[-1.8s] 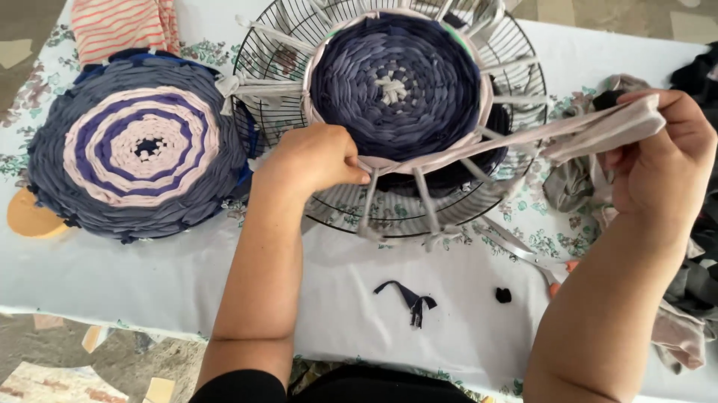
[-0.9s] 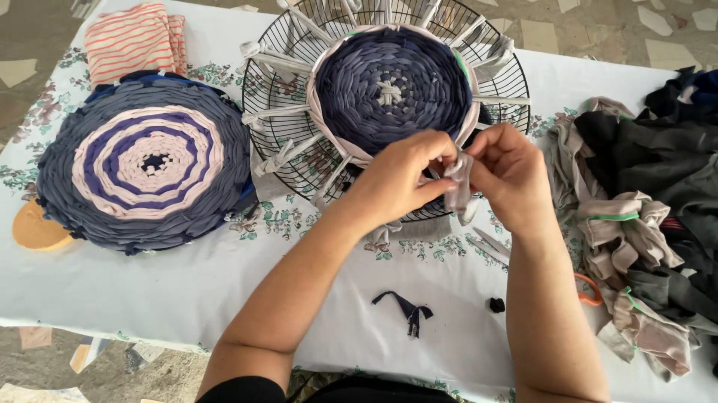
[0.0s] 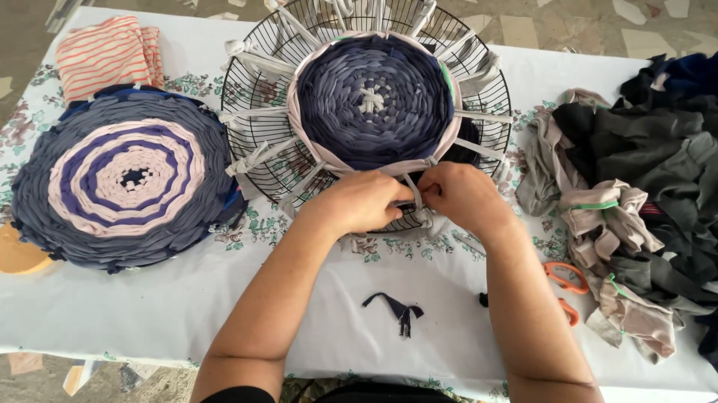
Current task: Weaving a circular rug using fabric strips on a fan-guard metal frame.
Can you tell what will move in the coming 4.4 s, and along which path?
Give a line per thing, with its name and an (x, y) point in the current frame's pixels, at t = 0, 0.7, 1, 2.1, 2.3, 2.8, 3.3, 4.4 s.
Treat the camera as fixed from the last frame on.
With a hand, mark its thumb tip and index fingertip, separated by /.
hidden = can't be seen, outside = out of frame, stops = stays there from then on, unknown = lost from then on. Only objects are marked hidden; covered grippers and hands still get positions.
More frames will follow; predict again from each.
pale pink fabric strip: (415, 185) (492, 141) (478, 150) (430, 174) (419, 189) (430, 181) (492, 132) (439, 159)
left hand: (396, 216)/(405, 207) (448, 231)/(457, 210) (427, 228)/(436, 225) (417, 189)/(414, 183) (393, 193)/(405, 189) (409, 198)/(408, 183) (412, 215)/(415, 217) (424, 214)/(411, 213)
right hand: (427, 196)/(424, 187) (536, 120)/(538, 114) (512, 125)/(501, 123) (438, 163)/(439, 154) (434, 188)/(425, 176) (440, 177)/(437, 168) (513, 117)/(505, 116) (459, 160)/(449, 155)

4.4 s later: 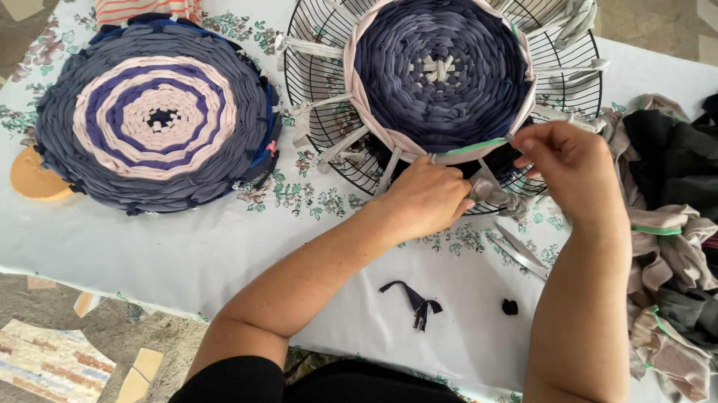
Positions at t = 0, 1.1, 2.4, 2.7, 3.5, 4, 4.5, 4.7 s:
wire fan guard with woven rug: (438, 69) (448, 68) (441, 67) (460, 66) stops
pale pink fabric strip: (503, 146) (489, 156) (474, 165) (472, 157) (534, 136) (502, 162) stops
long pink strip with green edge: (659, 229) (659, 229) (659, 229) (659, 229) (649, 193) (462, 101) (355, 184) (471, 198)
left hand: (473, 203)/(457, 199) (441, 215)/(439, 203) (385, 202)/(377, 189) (440, 156)/(441, 135) (532, 143)/(540, 107) (334, 40)/(345, 60) outside/(83, 96) (446, 206)/(440, 85)
right hand: (526, 151)/(515, 143) (526, 152)/(520, 150) (491, 170)/(492, 159) (491, 150)/(495, 146) (689, 159)/(690, 155) (588, 175)/(576, 165) (582, 181)/(567, 181) (532, 169)/(525, 173)

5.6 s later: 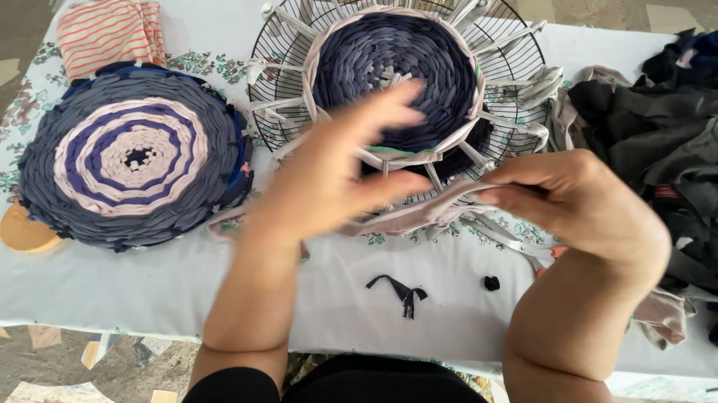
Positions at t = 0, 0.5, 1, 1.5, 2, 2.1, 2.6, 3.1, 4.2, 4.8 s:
long pink strip with green edge: (409, 215) (419, 220) (394, 219) (422, 213) (310, 192) (320, 195) (372, 249) (372, 248) (376, 224) (351, 227)
orange-handled scissors: (530, 253) (530, 253) (530, 253) (530, 253) (530, 253) (530, 253) (530, 253) hidden (550, 246) (550, 267)
dark gray fabric strip: hidden hidden (674, 263) (674, 263) (607, 242) (590, 238) (640, 248) stops
left hand: (418, 193)/(409, 96) (434, 122)/(437, 115) (465, 160)/(462, 166) (434, 164)/(447, 152) (244, 91)/(264, 84) (292, 118)/(314, 102) (471, 220)/(480, 191) (491, 220)/(496, 204) (448, 117)/(458, 116) (380, 75)/(377, 75)
right hand: (495, 199)/(487, 190) (537, 200)/(545, 184) (394, 281)/(383, 257) (532, 272)/(542, 237) (621, 229)/(639, 205) (576, 221)/(596, 193) (478, 232)/(501, 190) (516, 223)/(534, 198) (567, 266)/(577, 239) (557, 292)/(583, 264)

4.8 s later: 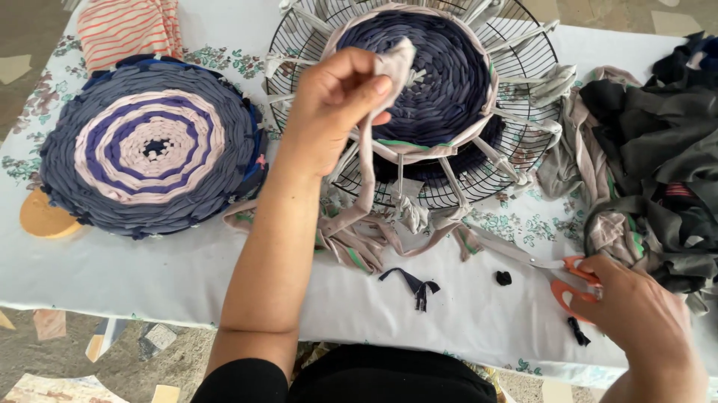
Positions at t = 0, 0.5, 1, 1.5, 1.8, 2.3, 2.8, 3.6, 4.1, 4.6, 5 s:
long pink strip with green edge: (357, 224) (359, 227) (368, 228) (377, 239) (379, 236) (384, 237) (386, 237) (390, 235) (396, 241) stops
orange-handled scissors: (552, 266) (589, 229) (547, 211) (512, 218) (524, 212) (518, 215) (527, 224) (543, 238) (523, 229) stops
left hand: (387, 79)/(384, 79) (432, 114)/(424, 115) (456, 129)/(458, 128) (485, 160)/(471, 145) (486, 161)/(485, 154) (495, 171)/(491, 172) (493, 169)/(490, 169) (497, 166)/(498, 169) (506, 179)/(488, 172) (504, 180)/(498, 171) (499, 187)/(475, 159)
right hand: (560, 294)/(585, 267) (578, 265)/(579, 250) (539, 245)/(527, 216) (504, 252)/(496, 232) (513, 248)/(509, 239) (510, 248)/(502, 233) (516, 260)/(522, 257) (532, 278)/(518, 250) (521, 274)/(503, 253) (520, 276)/(503, 256) (514, 271)/(514, 267)

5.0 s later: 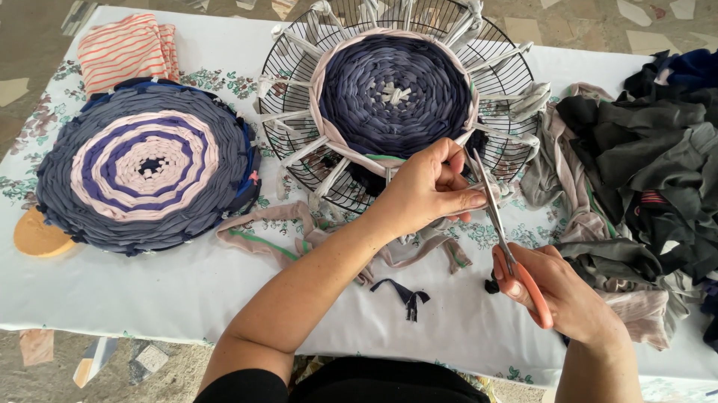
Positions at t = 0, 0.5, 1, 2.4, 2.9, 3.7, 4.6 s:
long pink strip with green edge: (387, 252) (376, 247) (360, 242) stops
orange-handled scissors: (503, 243) (575, 219) (539, 262) (539, 262) (557, 234) (589, 192) (457, 214)
left hand: (481, 199)/(457, 174) (465, 175)/(460, 166) (425, 136)/(423, 131) (434, 170)/(425, 161) (429, 157)/(420, 156) (422, 152)/(422, 149) (426, 153)/(404, 146)
right hand: (499, 279)/(500, 276) (542, 243)/(575, 228) (499, 205)/(507, 196) (470, 172)/(473, 160) (553, 266)/(586, 243) (566, 217)/(570, 205) (464, 231)/(478, 237)

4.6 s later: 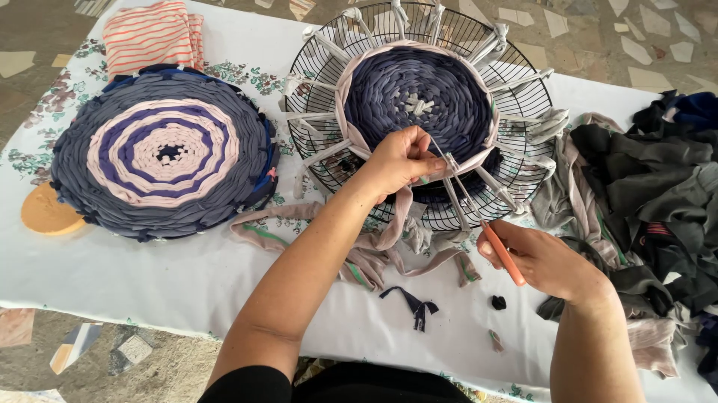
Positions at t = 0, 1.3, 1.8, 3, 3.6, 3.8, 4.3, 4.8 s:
pale pink fabric strip: (471, 163) (471, 163) (471, 163) (418, 172) (428, 170) (431, 169) (436, 171) (426, 170)
long pink strip with green edge: (376, 246) (376, 244) (383, 246) (401, 256) stops
orange-handled scissors: (482, 222) (557, 240) (573, 243) stops
left hand: (443, 163)/(422, 155) (441, 161)/(424, 150) (457, 180)/(477, 134) (428, 156)/(425, 154) (437, 159)/(434, 158) (441, 161)/(438, 161) (442, 167)/(442, 167) (416, 140)/(414, 141)
right hand: (476, 241)/(488, 249) (529, 246)/(539, 248) (550, 223)/(554, 215) (459, 170)/(455, 171) (447, 165)/(451, 161) (448, 167)/(449, 164) (454, 163)/(455, 162) (459, 163)/(459, 160)

